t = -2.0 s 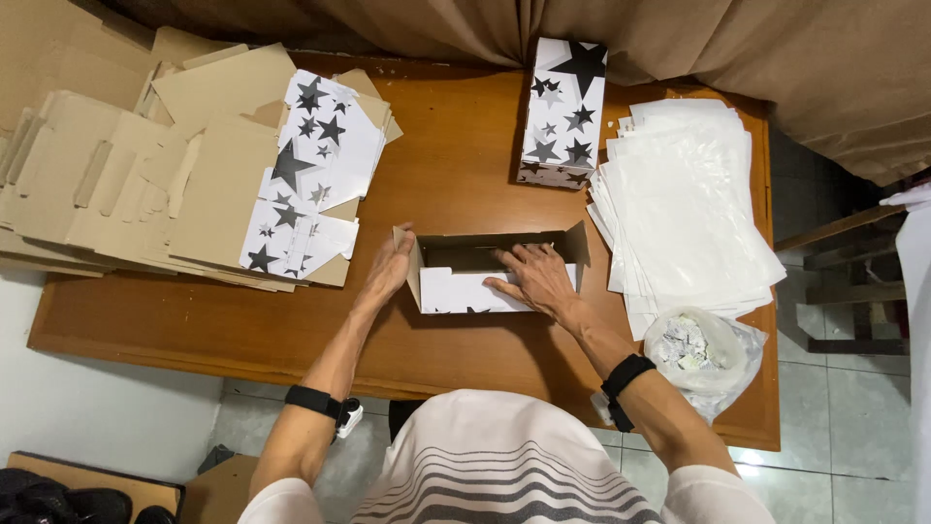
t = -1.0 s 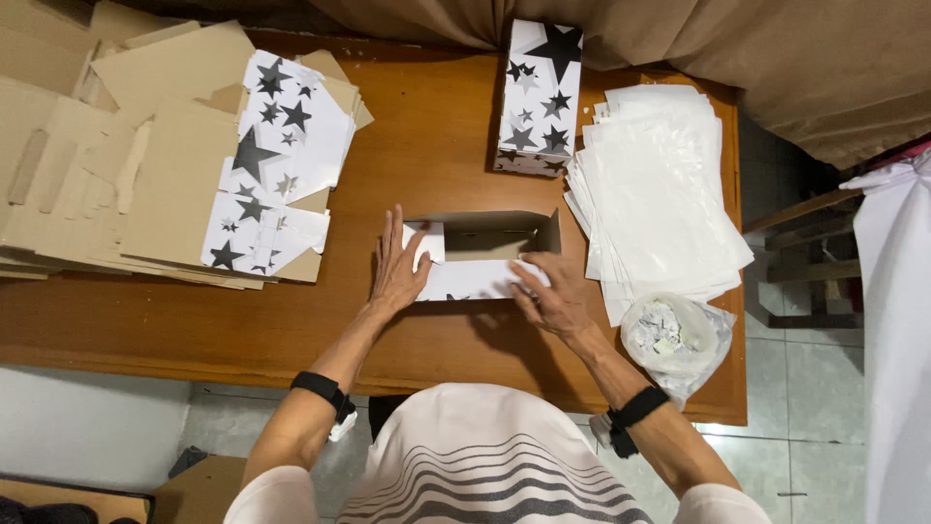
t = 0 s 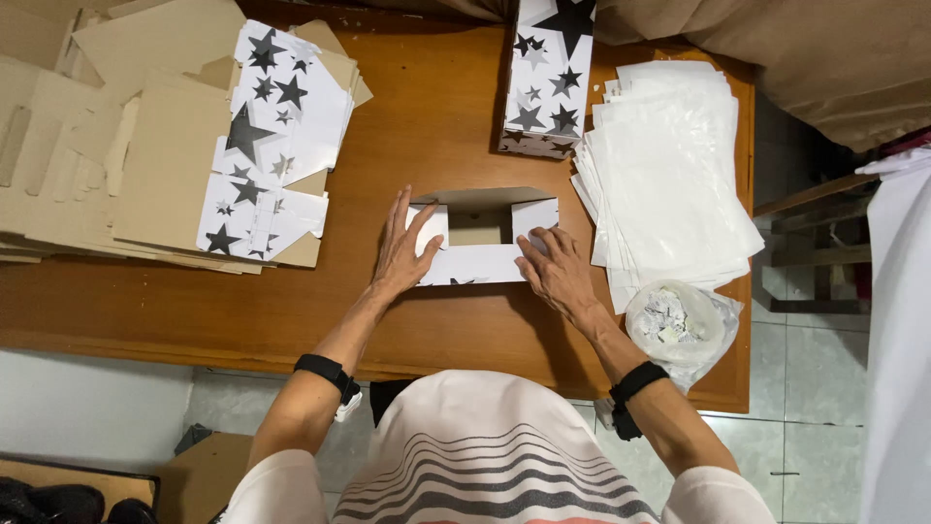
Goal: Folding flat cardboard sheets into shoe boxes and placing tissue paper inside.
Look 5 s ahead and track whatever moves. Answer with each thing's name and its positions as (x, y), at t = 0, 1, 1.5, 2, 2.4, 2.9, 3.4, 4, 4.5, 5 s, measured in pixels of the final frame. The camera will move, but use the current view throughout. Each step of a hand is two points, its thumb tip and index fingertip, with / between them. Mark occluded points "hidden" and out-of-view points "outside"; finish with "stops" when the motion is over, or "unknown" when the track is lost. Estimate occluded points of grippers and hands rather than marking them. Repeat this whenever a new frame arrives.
star-patterned shoe box: (482, 240) (494, 249) (500, 250) (495, 250) (490, 248) (455, 235) (462, 243) (471, 225) stops
white tissue paper sheet: (673, 186) (673, 186) (673, 186) (673, 186) (673, 186) (673, 186) (673, 186) (692, 174) (668, 204) (527, 187)
left hand: (442, 239)/(435, 206) (449, 241)/(428, 209) (459, 245)/(450, 227) (461, 245)/(420, 195) (401, 209)/(409, 224) (334, 218)/(351, 232) (388, 252)/(382, 249) (393, 232)/(393, 231) (395, 234)/(393, 232) (394, 230)/(391, 207)
right hand: (519, 262)/(520, 241) (483, 275)/(487, 248) (542, 238)/(567, 216) (522, 240)/(560, 202) (586, 211)/(577, 211) (578, 207)/(542, 210) (544, 261)/(547, 243) (631, 227)/(642, 215) (649, 223)/(653, 226) (511, 219)/(513, 220)

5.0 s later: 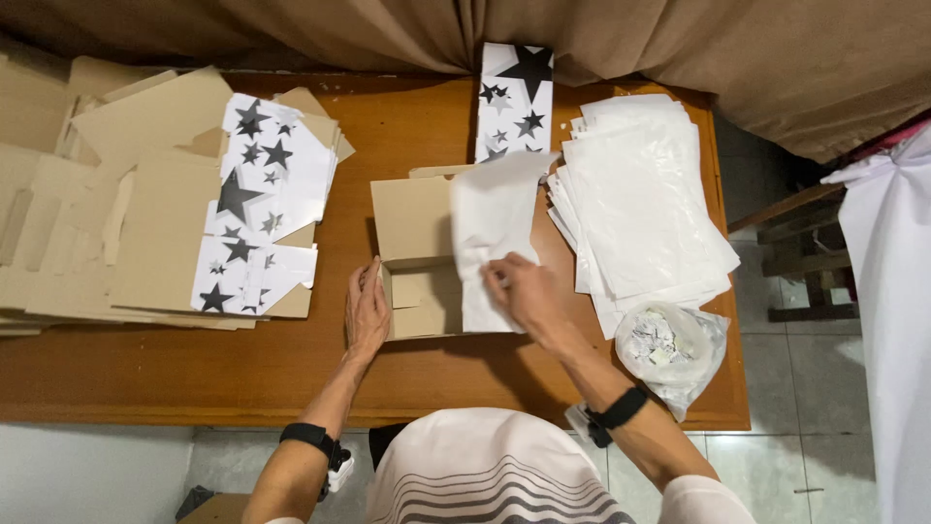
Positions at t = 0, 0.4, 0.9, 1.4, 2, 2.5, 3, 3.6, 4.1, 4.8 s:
white tissue paper sheet: (495, 240) (455, 252) (451, 255) (453, 253) (446, 262) (454, 255) (455, 250) (455, 250) (455, 250) (456, 260)
small white silica gel packet: hidden hidden hidden hidden hidden hidden hidden (648, 313) (533, 276) (448, 290)
left hand: (379, 281)/(375, 260) (405, 271)/(399, 246) (417, 280)/(414, 262) (420, 286)/(419, 260) (421, 287)/(419, 257) (421, 279)/(410, 241) (421, 268)/(411, 240) (424, 266)/(413, 235) (425, 268)/(414, 239) (421, 273)/(409, 239)
right hand: (486, 267)/(489, 267) (426, 293)/(447, 293) (465, 295)/(461, 268) (452, 314)/(445, 299) (460, 299)/(454, 280) (511, 260)/(513, 255) (639, 318)/(647, 309) (645, 309)/(654, 304) (542, 270)/(541, 269) (501, 237)/(529, 208)

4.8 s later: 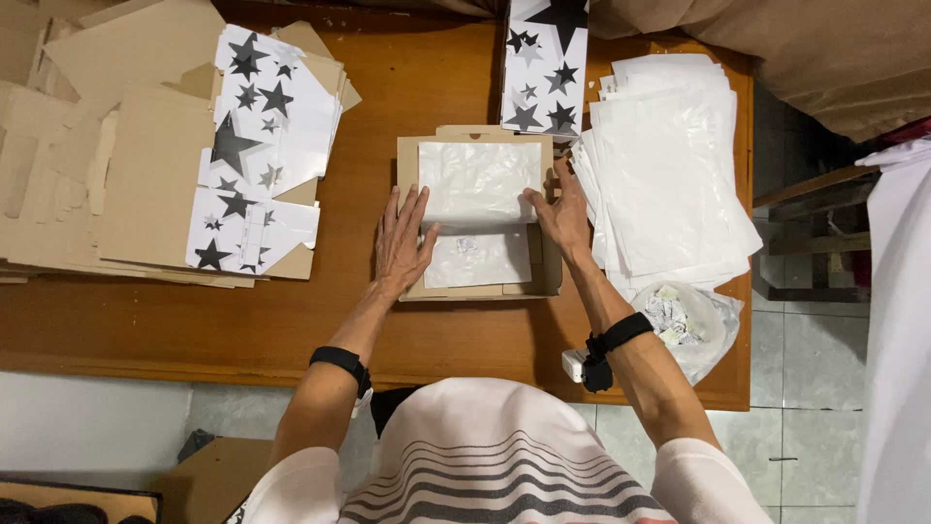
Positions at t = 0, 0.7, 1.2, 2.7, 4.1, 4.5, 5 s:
star-patterned shoe box: (477, 226) (476, 218) (477, 220) (478, 220) (467, 233) (466, 261) (465, 259)
white tissue paper sheet: (477, 215) (478, 241) (475, 250) (475, 250) (475, 250) hidden hidden
left hand: (439, 228)/(426, 190) (435, 242)/(439, 210) (420, 238)/(410, 209) (413, 287)/(401, 237) (407, 300)/(390, 251) (407, 301)/(369, 237) (427, 317)/(427, 274)
right hand: (526, 191)/(558, 161) (519, 233)/(529, 196) (529, 242)/(539, 227) (542, 287)/(546, 242) (539, 234)/(542, 212) (543, 244)/(539, 228) (489, 316)/(489, 264)

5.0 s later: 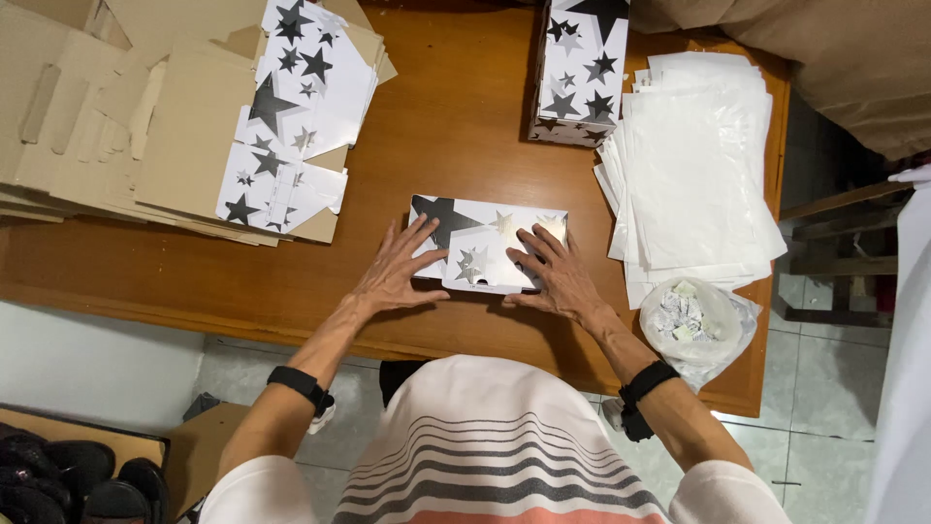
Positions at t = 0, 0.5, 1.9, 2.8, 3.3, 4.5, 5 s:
star-patterned shoe box: (487, 245) (485, 242) (489, 211) (463, 195) (464, 189) (602, 22) (607, 36)
left hand: (445, 299)/(448, 256) (452, 289)/(462, 256) (456, 225)/(461, 198) (433, 229)/(442, 210) (454, 231)/(427, 197) (583, 75)/(552, 68) (398, 147)/(369, 123)
right hand: (506, 303)/(511, 252) (509, 294)/(506, 258) (505, 220)/(496, 209) (535, 243)/(523, 203) (516, 261)/(507, 227) (623, 107)/(643, 64) (585, 133)/(623, 96)

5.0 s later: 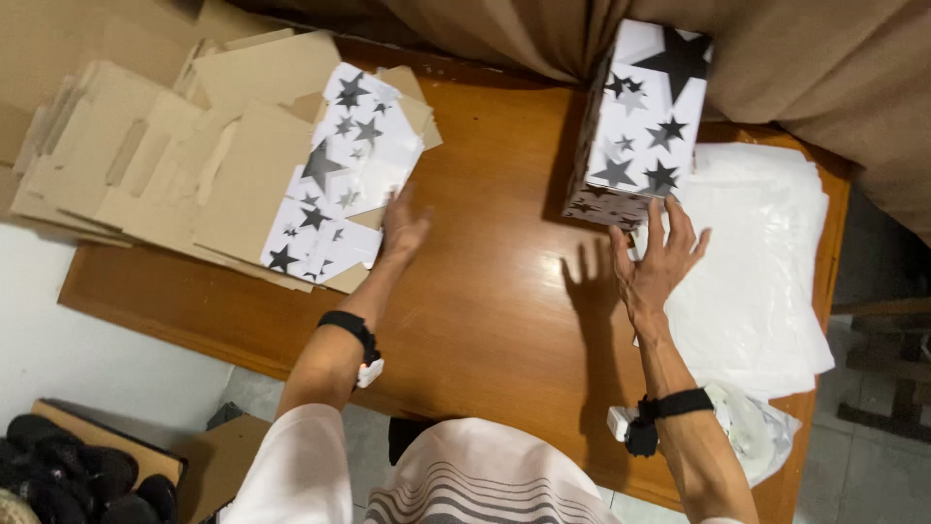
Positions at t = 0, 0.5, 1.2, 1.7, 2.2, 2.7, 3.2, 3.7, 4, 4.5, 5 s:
star-patterned cardboard box blank: (310, 175) (311, 188) (334, 185) (392, 230) (473, 290) (484, 344) (494, 353) (496, 339) (494, 335) (485, 338) (474, 325)
left hand: (430, 210)/(407, 184) (330, 255)/(281, 224) (323, 246)/(317, 241) (325, 267)/(336, 232) (401, 302)/(413, 280) (435, 338)/(448, 317) (444, 336)/(448, 321) (461, 372)/(481, 326) (457, 391)/(480, 329) (457, 388)/(477, 327) (458, 337)/(479, 319)
right hand: (610, 228)/(651, 200) (560, 260)/(583, 234) (516, 275)/(525, 249) (492, 324)/(485, 285) (523, 362)/(515, 334) (500, 462)/(506, 438) (516, 439)/(525, 391) (521, 419)/(533, 376) (513, 422)/(524, 384) (518, 357)/(530, 351) (459, 421)/(453, 390)

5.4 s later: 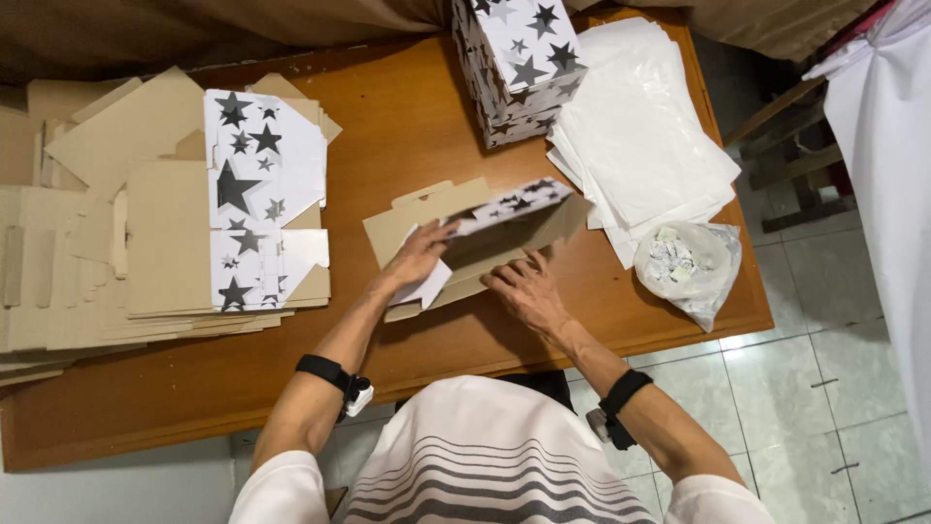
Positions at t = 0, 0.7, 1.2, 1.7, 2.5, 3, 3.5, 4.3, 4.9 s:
star-patterned cardboard box blank: (477, 247) (482, 241) (475, 234) (483, 233) stops
left hand: (444, 245)/(457, 225) (392, 208)/(392, 203) (386, 211)/(382, 216) (438, 255)/(402, 209) (435, 249)/(438, 224) (448, 246)/(431, 220) (447, 248)/(422, 217) (493, 297)/(483, 235) (484, 294)/(482, 240)
right hand: (501, 290)/(485, 277) (512, 270)/(501, 242) (515, 263)/(531, 220) (515, 255)/(524, 222) (575, 246)/(575, 226) (539, 256)/(546, 228) (475, 279)/(485, 249) (544, 232)/(567, 206) (530, 233)/(557, 200)

